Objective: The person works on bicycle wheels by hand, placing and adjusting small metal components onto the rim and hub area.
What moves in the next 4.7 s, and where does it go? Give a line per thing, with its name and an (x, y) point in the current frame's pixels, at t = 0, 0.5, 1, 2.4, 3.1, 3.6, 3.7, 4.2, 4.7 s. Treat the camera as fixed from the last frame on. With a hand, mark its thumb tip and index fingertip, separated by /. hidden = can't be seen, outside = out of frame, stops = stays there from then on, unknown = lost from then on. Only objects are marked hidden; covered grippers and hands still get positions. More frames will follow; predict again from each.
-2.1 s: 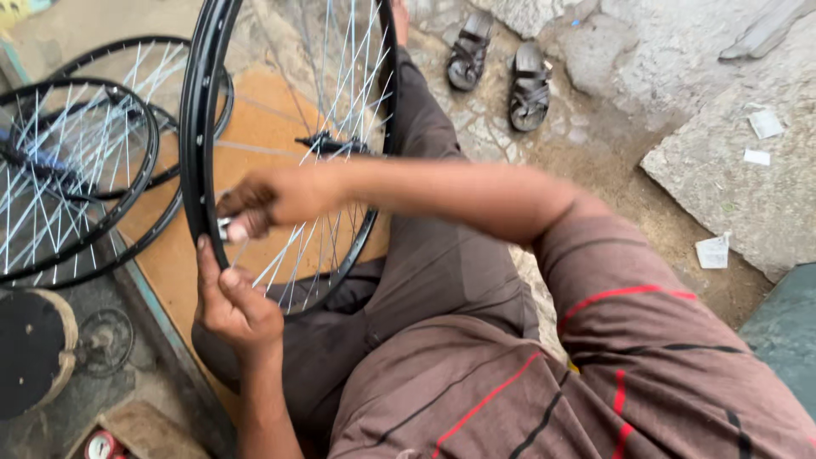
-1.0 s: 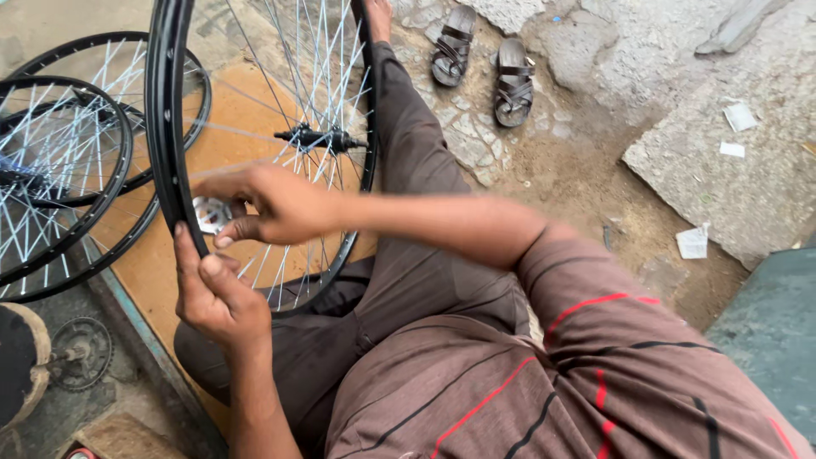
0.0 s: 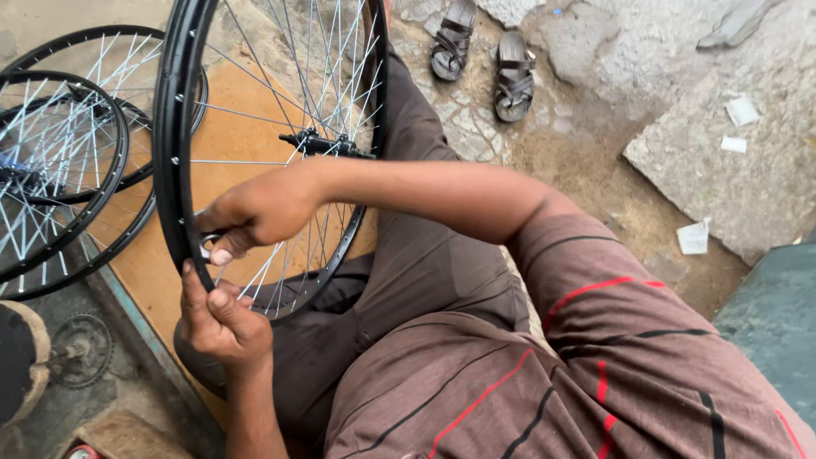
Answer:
black spoked bicycle wheel: (293, 140) (290, 135) (292, 138) (268, 137) (296, 139) (271, 182) (262, 186) stops
round metal spoke wrench: (209, 241) (200, 224) (210, 209) (187, 196) (209, 247) (172, 261) (166, 264) (165, 258) (143, 243)
left hand: (215, 286)/(185, 256) (207, 267)/(181, 238) (208, 248)/(179, 218) (198, 247)/(166, 218) (212, 288)/(186, 257) (170, 309)/(152, 279) (164, 305)/(141, 275) (157, 301)/(133, 270) (145, 287)/(116, 258)
right hand: (219, 262)/(199, 246) (210, 245)/(197, 234) (214, 239)/(197, 209) (192, 224)/(182, 194) (213, 258)/(210, 261) (184, 290)/(165, 266) (173, 293)/(164, 275) (181, 261)/(150, 230) (150, 274)/(142, 253)

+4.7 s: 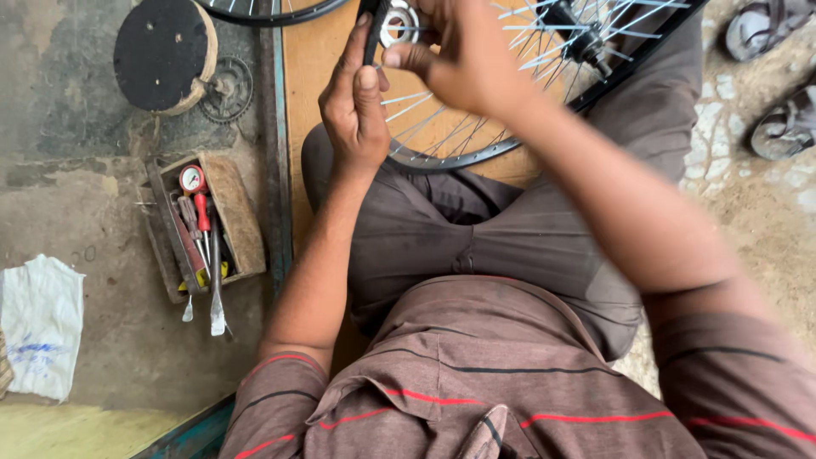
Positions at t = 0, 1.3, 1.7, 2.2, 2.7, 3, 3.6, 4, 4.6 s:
black spoked bicycle wheel: (542, 45) (530, 42) (528, 44) (538, 43) (542, 31) (551, 33) (577, 37) (579, 33) (597, 21)
round metal spoke wrench: (398, 26) (373, 3) (385, 6) (401, 9) (401, 2) (416, 21) (443, 32) (456, 38) (471, 34)
left hand: (365, 73)/(360, 23) (373, 51)/outside (368, 60)/outside (372, 68)/outside (370, 64)/outside (385, 68)/outside (413, 82)/(427, 5) (422, 84)/(438, 11) (430, 84)/(451, 15)
right hand: (382, 63)/(388, 36) outside/(390, 6) (393, 38)/(401, 7) (406, 35)/outside (398, 31)/outside (400, 28)/outside (444, 53)/outside (435, 58)/outside (474, 59)/(456, 14)

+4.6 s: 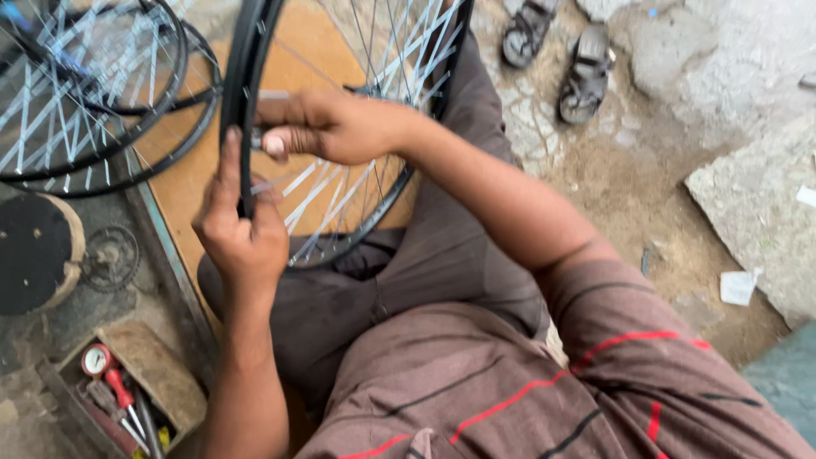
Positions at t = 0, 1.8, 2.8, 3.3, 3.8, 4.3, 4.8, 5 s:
black spoked bicycle wheel: (357, 89) (336, 125) (322, 181) (326, 171) (345, 154) (334, 154) (336, 158) (339, 150)
round metal spoke wrench: (259, 138) (206, 142) (204, 177) (205, 176) (206, 185) (207, 197) (222, 194) (213, 198)
left hand: (252, 186)/(231, 132) (213, 184)/(170, 136) (218, 218)/(175, 176) (214, 226)/(172, 184) (237, 229)/(190, 203) (222, 219)/(176, 195) (232, 221)/(190, 199) (226, 219)/(185, 192)
right hand: (268, 157)/(241, 126) (226, 127)/(221, 124) (218, 196)/(233, 192) (199, 193)/(203, 167) unknown

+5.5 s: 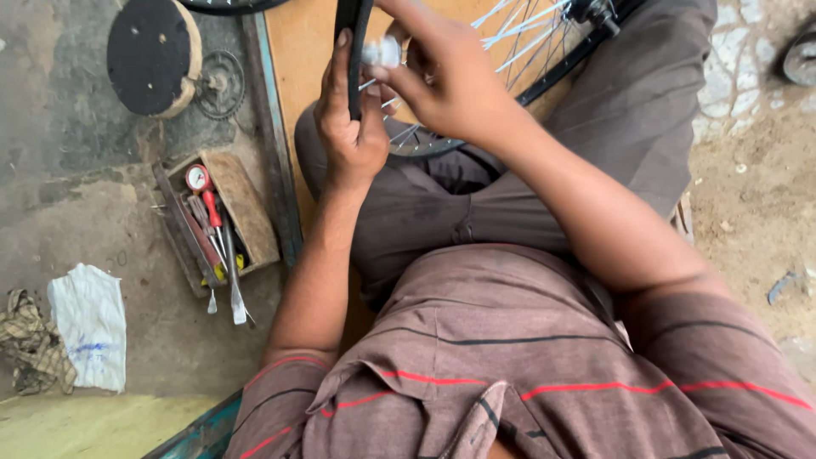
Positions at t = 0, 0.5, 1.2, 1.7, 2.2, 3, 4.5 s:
black spoked bicycle wheel: (523, 38) (521, 30) (510, 48) (504, 48) (507, 44) (538, 23) (549, 9)
round metal spoke wrench: (381, 52) (369, 52) (369, 27) (370, 31) (373, 32) (389, 30) (403, 16)
left hand: (366, 85)/(342, 38) (358, 80)/(335, 32) (360, 61)/(327, 11) (356, 67)/(331, 20) (354, 60)/(341, 16) (368, 63)/(355, 16) (392, 70)/(366, 22)
right hand: (380, 75)/(374, 23) (379, 69)/(374, 30) (361, 47)/(367, 32) (360, 24)/(381, 18) (373, 34)/(385, 11) (375, 42)/(382, 4) (399, 8)/outside

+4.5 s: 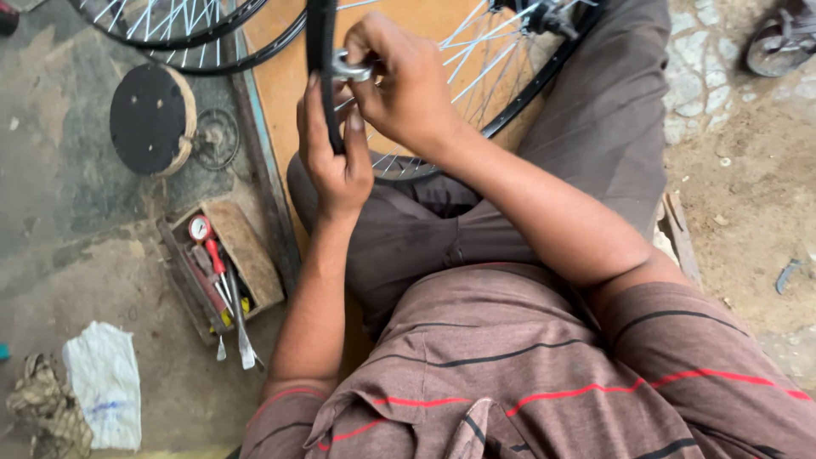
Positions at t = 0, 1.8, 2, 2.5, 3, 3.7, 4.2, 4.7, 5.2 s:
black spoked bicycle wheel: (482, 45) (436, 104) (449, 88) (448, 78) (459, 68) (456, 64) (459, 57) (464, 53) (467, 62)
round metal spoke wrench: (352, 68) hidden (318, 80) (308, 67) (303, 60) (300, 58) (322, 63) (330, 65) (333, 70)
left hand: (352, 114)/(320, 77) (300, 113)/(297, 77) (308, 118)/(279, 73) (308, 110)/(272, 56) (307, 103)/(273, 50) (311, 115)/(269, 52) (324, 112)/(291, 55) (327, 119)/(300, 60) (326, 115)/(300, 58)
right hand: (349, 62)/(362, 52) (316, 106)/(320, 105) (318, 89)/(327, 77) (310, 93)/(314, 81) (322, 46)/(312, 46) (317, 69)/(292, 37) (327, 85)/(311, 58) (340, 54)/(324, 22) (330, 73)/(320, 56)

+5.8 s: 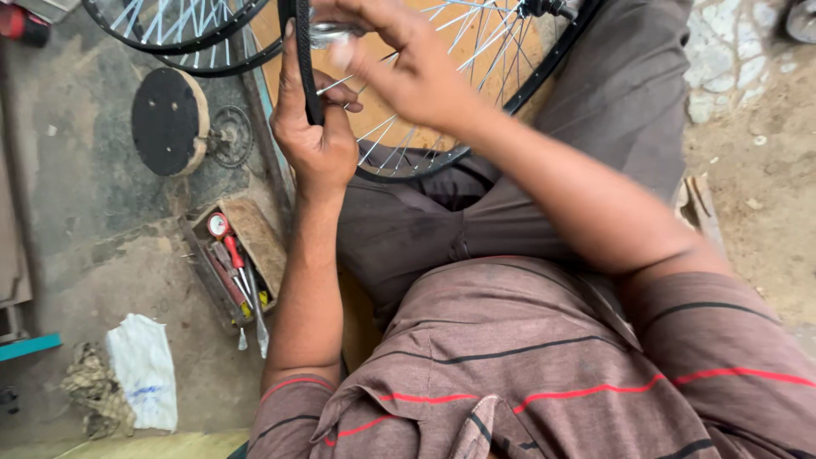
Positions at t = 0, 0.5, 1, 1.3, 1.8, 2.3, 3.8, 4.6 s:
black spoked bicycle wheel: (474, 45) (489, 13) (485, 3) outside outside outside (451, 3) outside
round metal spoke wrench: (330, 32) (364, 39) (390, 56) (419, 31) hidden hidden (307, 58) (372, 11)
left hand: (324, 97)/(289, 32) (348, 100)/(329, 29) (368, 103)/(350, 36) (369, 97)/(352, 17) (400, 120)/(400, 36) (407, 126)/(407, 45) (322, 111)/(278, 49) (339, 93)/(292, 38)
right hand: (341, 41)/(334, 10) (352, 57)/(358, 15) (394, 72)/(373, 46) (381, 44)/(400, 7) (447, 50)/(414, 35) (434, 63)/(408, 28) (306, 91)/(289, 34) outside

